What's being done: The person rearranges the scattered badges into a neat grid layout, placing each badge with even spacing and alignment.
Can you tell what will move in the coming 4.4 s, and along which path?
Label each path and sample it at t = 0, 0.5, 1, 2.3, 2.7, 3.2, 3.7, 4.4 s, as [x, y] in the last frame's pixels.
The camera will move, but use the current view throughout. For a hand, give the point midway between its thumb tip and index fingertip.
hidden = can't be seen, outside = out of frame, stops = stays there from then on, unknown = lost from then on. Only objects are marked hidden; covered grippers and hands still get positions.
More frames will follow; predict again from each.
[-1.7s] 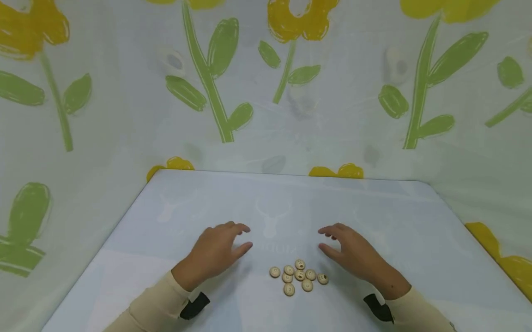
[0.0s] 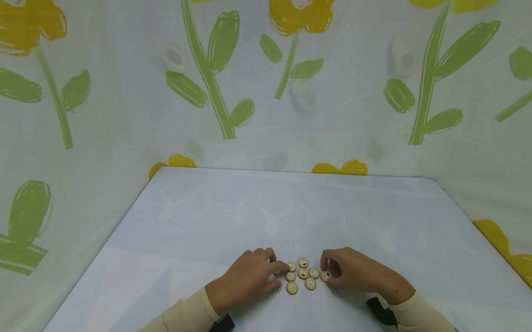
round wooden badge: [325, 276] [325, 275] [325, 274] [321, 257] [313, 238] [303, 232] [298, 229] [294, 233]
right hand: [323, 280] [323, 279] [323, 278] [318, 260] [311, 243] [302, 236] [296, 233] [292, 237]

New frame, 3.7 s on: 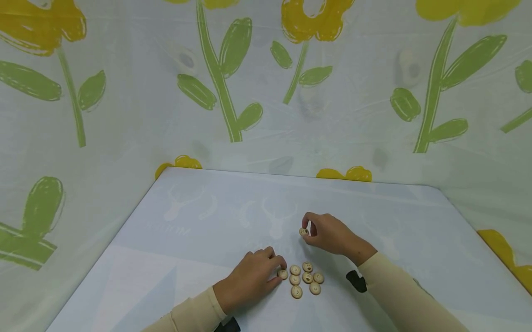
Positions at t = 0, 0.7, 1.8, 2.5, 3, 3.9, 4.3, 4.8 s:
right hand: [301, 236] [298, 240] [296, 243] [298, 243] [299, 250] [305, 265] stops

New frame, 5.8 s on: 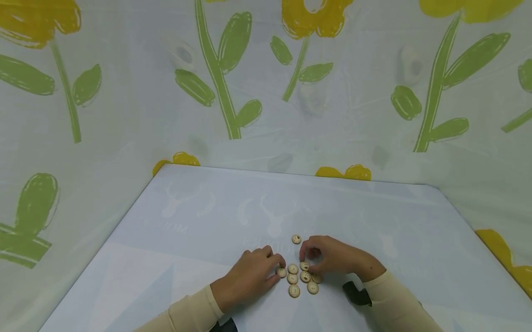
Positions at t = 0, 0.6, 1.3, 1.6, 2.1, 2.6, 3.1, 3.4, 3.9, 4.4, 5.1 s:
round wooden badge: [304, 267] [304, 266] [305, 265] [305, 264] [304, 252] [307, 244] stops
right hand: [303, 268] [303, 268] [303, 268] [303, 267] [303, 255] [306, 248] [308, 245] stops

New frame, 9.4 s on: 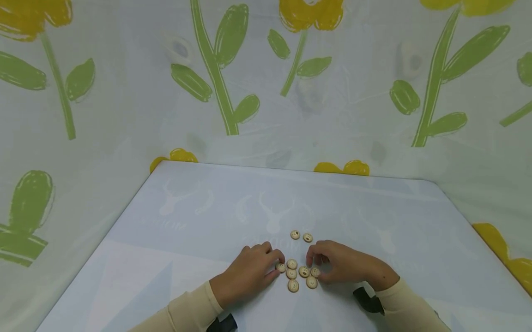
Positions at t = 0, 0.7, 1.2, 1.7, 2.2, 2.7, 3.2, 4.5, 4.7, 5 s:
round wooden badge: [315, 272] [315, 271] [314, 271] [315, 269] [314, 264] [314, 259] [315, 254] [321, 242] stops
right hand: [312, 274] [313, 274] [313, 273] [314, 271] [312, 268] [312, 261] [314, 256] [321, 246] stops

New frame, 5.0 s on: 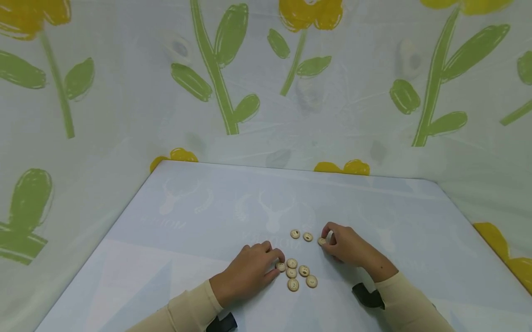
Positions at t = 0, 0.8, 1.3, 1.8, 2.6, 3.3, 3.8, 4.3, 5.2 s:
right hand: [321, 245] [322, 242] [321, 243] [320, 244] [318, 247] [316, 249] [311, 263] [305, 270] [301, 273]

